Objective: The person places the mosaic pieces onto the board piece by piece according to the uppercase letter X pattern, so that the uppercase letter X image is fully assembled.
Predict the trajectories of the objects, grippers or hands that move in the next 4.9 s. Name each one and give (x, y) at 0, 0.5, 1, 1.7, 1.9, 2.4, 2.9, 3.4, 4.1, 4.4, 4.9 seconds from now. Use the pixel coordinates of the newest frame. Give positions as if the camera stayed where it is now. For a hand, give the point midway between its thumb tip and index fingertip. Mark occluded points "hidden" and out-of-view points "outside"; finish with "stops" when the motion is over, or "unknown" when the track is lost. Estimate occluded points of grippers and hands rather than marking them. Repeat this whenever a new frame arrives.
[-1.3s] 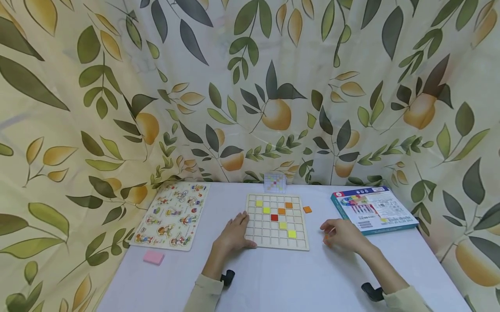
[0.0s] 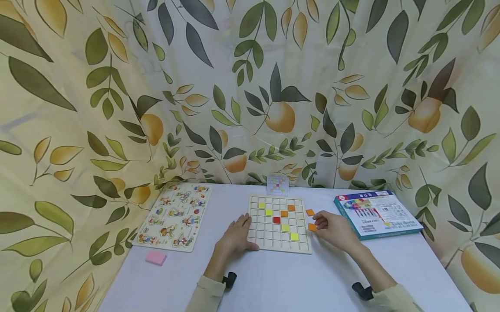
orange square mosaic tile: (312, 227) (295, 223) (279, 222) (270, 225) stops
right hand: (323, 225) (305, 222) (289, 221) (281, 226) (279, 226) (281, 224) (301, 213) (320, 211) (319, 212) (321, 211) (316, 209)

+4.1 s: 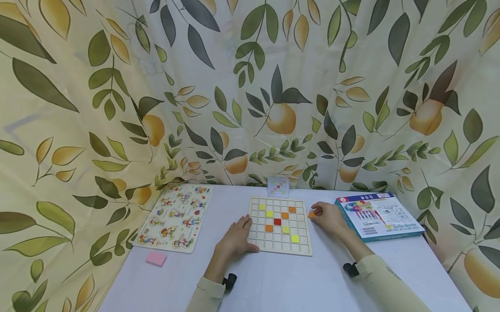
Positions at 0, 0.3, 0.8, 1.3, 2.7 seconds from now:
orange square mosaic tile: (312, 215) (313, 217) (308, 214) (290, 218) (261, 234)
right hand: (320, 213) (322, 213) (317, 211) (300, 215) (269, 231)

